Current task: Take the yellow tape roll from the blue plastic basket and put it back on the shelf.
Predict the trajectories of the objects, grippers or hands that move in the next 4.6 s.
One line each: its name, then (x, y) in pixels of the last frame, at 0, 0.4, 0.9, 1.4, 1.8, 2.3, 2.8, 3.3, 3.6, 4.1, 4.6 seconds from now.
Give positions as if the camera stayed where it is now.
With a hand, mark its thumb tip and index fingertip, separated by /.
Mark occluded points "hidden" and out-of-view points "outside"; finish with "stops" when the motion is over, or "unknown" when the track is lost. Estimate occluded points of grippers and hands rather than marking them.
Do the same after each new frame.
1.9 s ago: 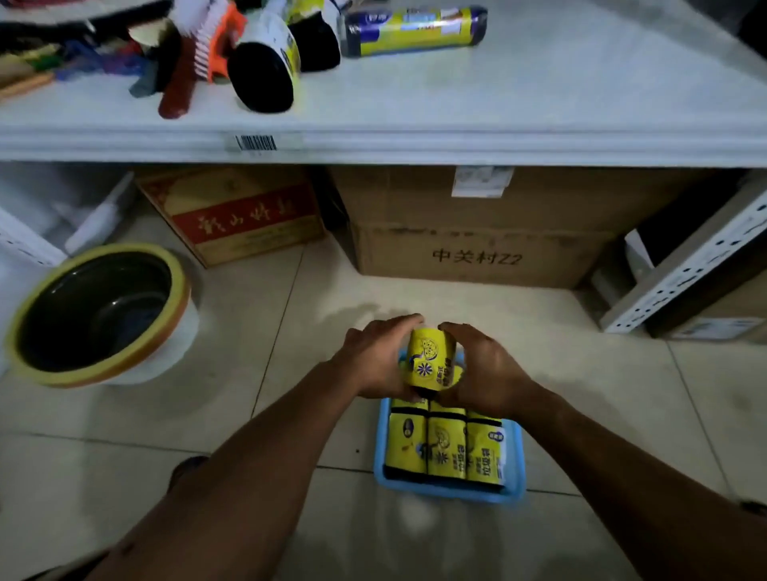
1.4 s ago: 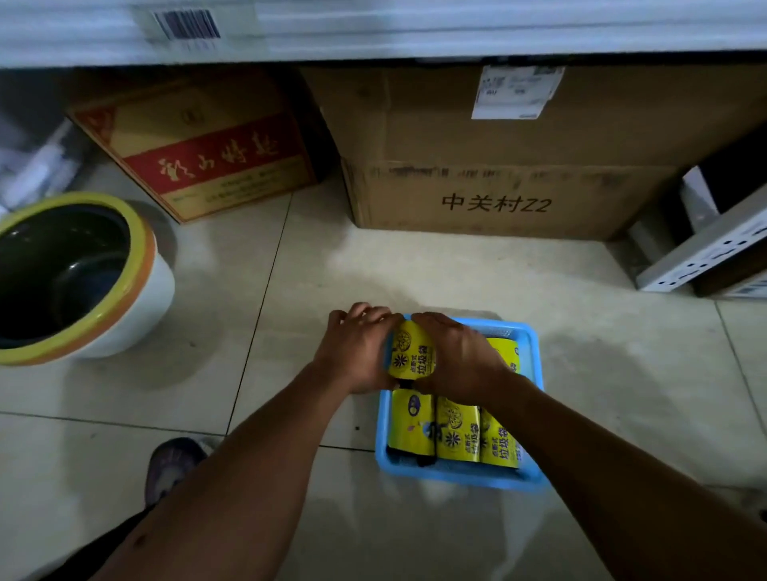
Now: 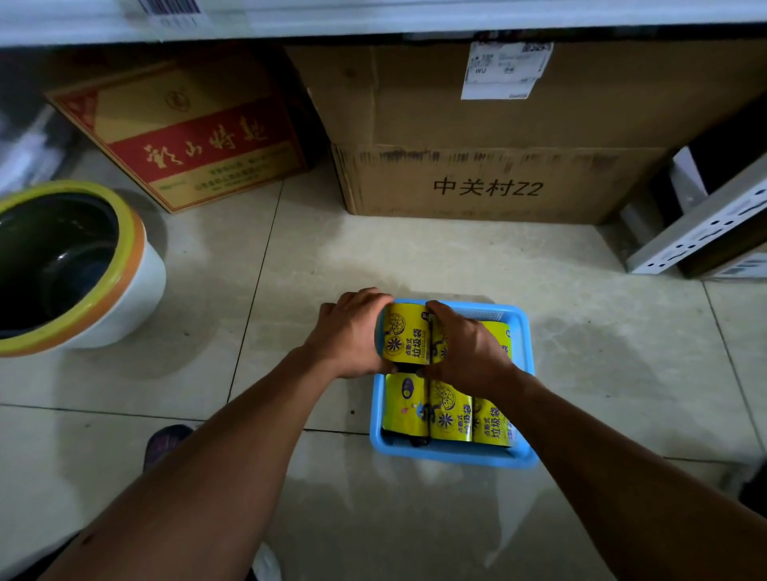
yellow-and-white-label black bag roll: outside outside outside outside outside outside outside (541, 194) (502, 304) (451, 337) (453, 336)
left hand: (402, 369)/(393, 296) (404, 372)/(393, 293) (401, 378)/(391, 286) (379, 379)/(357, 261) (342, 327)/(289, 132) outside outside (485, 192)/(501, 223) (488, 329)/(486, 280) (422, 377)/(416, 286) (417, 379)/(414, 275)
right hand: (413, 374)/(430, 300) (417, 377)/(435, 296) (419, 375)/(439, 294) (445, 382)/(467, 288) (485, 344)/(537, 204) outside (399, 59)/outside (542, 290)/(624, 88) (515, 382)/(542, 256) (465, 374)/(470, 305) (462, 381)/(471, 286)

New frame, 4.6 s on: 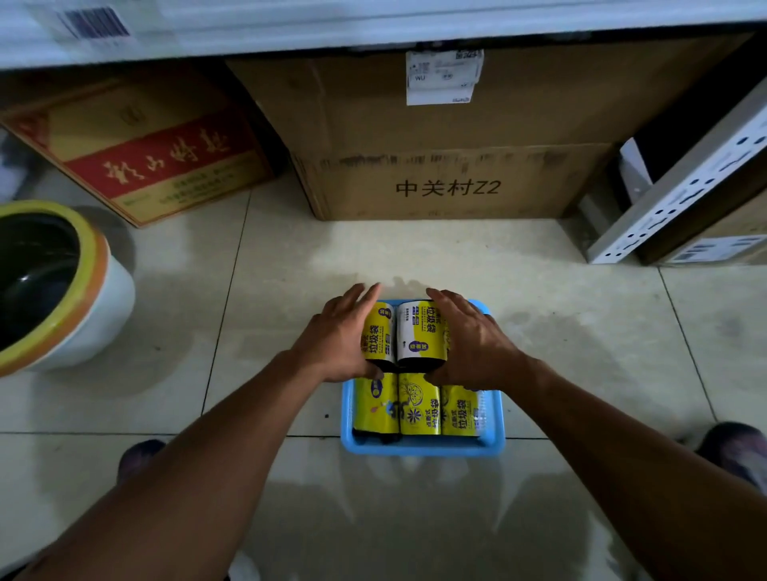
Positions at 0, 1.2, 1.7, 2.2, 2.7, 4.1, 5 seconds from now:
yellow-and-white-label black bag roll: outside outside outside outside outside (466, 339) (456, 332)
left hand: (384, 379)/(377, 278) (375, 383)/(353, 279) (351, 125)/(319, 76) outside outside (431, 375)/(422, 284) (434, 368)/(419, 290)
right hand: (426, 378)/(433, 285) (434, 382)/(441, 287) (386, 201)/(414, 104) outside outside (479, 383)/(473, 306) (448, 366)/(464, 291)

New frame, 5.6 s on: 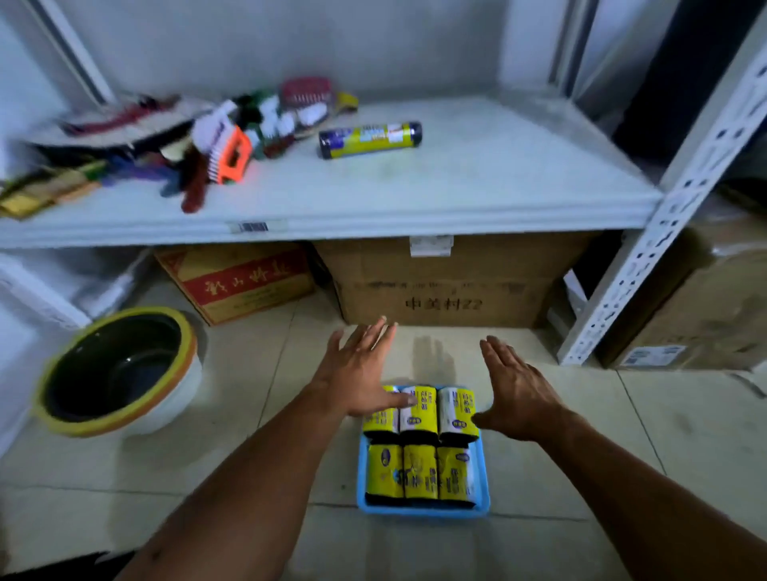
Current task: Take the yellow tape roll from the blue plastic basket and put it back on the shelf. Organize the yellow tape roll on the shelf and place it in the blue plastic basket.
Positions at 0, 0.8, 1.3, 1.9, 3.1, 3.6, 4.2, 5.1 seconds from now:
long yellow-and-purple bag roll: (370, 139) (370, 139) (373, 133) (384, 162) (422, 464) (416, 467) (429, 459) (429, 436)
left hand: (416, 396)/(393, 317) (349, 157)/(322, 142) (341, 131)/(323, 136) (341, 170)/(320, 139) (391, 480)/(388, 454) (373, 468)/(378, 453) (391, 447)/(386, 452) (386, 404)/(361, 374)
right hand: (463, 415)/(485, 332) (403, 188)/(432, 152) (403, 144)/(419, 137) (426, 182)/(438, 151) (472, 486)/(457, 457) (468, 464)/(464, 455) (478, 458)/(481, 477) (455, 389)/(468, 371)

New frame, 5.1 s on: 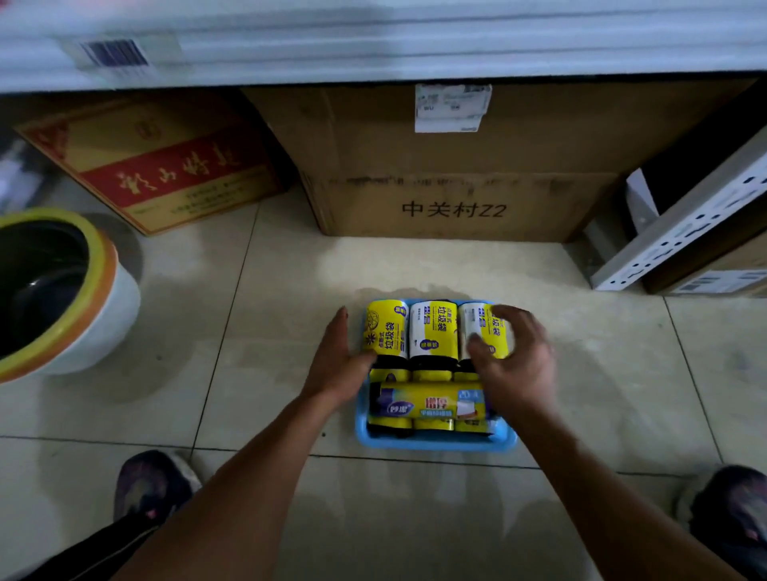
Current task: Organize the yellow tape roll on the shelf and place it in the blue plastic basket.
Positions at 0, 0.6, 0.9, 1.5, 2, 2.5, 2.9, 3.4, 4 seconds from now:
yellow-label black bag roll: (386, 332) (409, 300) (465, 170) outside outside outside outside outside hidden
left hand: (376, 350)/(342, 308) (412, 341)/(412, 245) (461, 201)/(476, 2) outside outside outside outside (414, 400)/(391, 343) (427, 360)/(426, 302)
right hand: (472, 338)/(489, 311) (403, 341)/(404, 258) (503, 196)/(467, 5) outside outside outside outside (458, 420)/(470, 361) (427, 367)/(443, 295)

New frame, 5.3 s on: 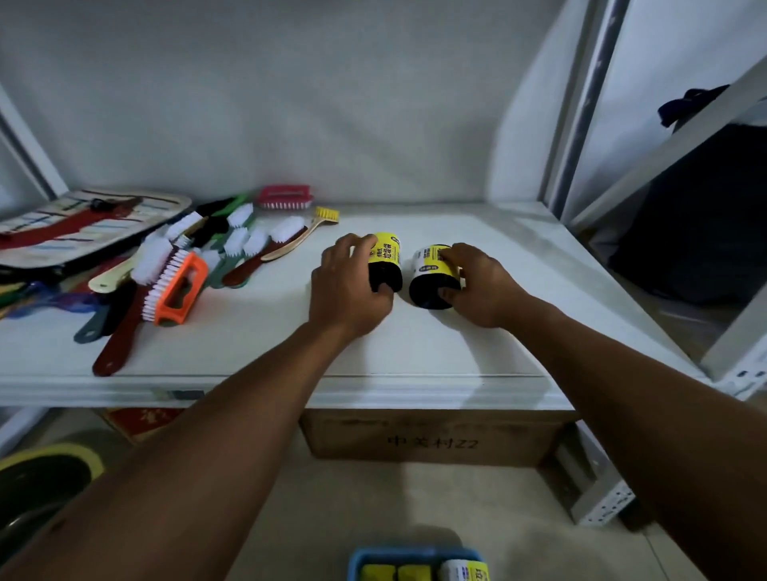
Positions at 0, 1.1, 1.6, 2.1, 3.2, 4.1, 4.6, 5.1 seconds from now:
yellow-and-white-label black bag roll: (433, 276) (419, 257) stops
yellow-and-white-label black bag roll: (464, 570) (464, 570) (464, 570) outside (480, 304) (462, 263) (459, 259) (457, 259)
left hand: (381, 284)/(369, 240) (482, 416)/(489, 340) outside/(411, 551) outside/(450, 538) (475, 327)/(474, 265) (402, 269)/(387, 246) stops
right hand: (443, 292)/(441, 263) (470, 366)/(478, 326) outside/(505, 573) outside/(480, 560) (480, 330)/(472, 283) (473, 284)/(466, 269) (468, 278)/(459, 250) (468, 283)/(459, 239)

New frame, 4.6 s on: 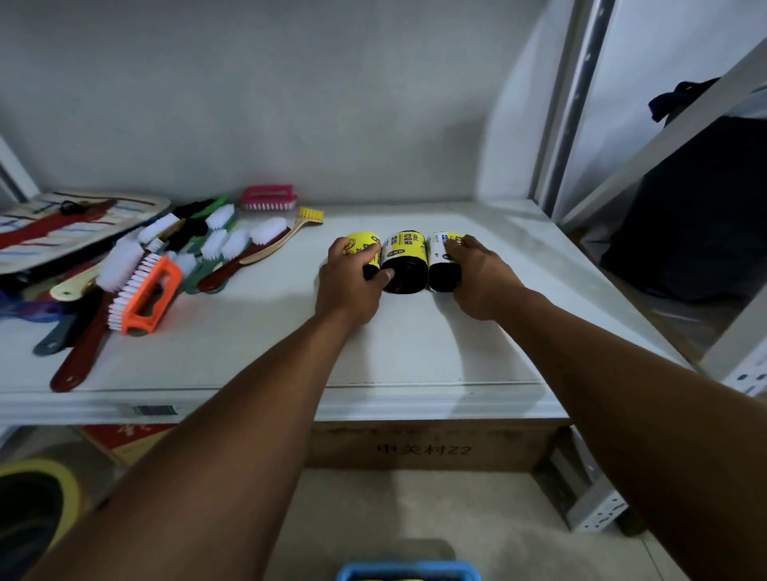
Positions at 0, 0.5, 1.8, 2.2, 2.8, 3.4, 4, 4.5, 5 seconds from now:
yellow-label black bag roll: (363, 253) (361, 251) hidden hidden hidden (343, 261) stops
yellow-label black bag roll: outside outside outside outside outside (393, 418) (351, 310) (351, 297) (348, 304)
left hand: (387, 269)/(373, 244) (385, 268)/(370, 241) outside outside/(367, 577) outside/(370, 571) (392, 480)/(384, 352) (347, 329)/(334, 281) (341, 312)/(336, 266) (348, 342)/(320, 280)
right hand: (456, 280)/(447, 251) (456, 285)/(446, 240) outside outside outside/(379, 570) (405, 492)/(407, 364) (360, 328)/(371, 285) (363, 319)/(370, 277) (361, 342)/(403, 283)

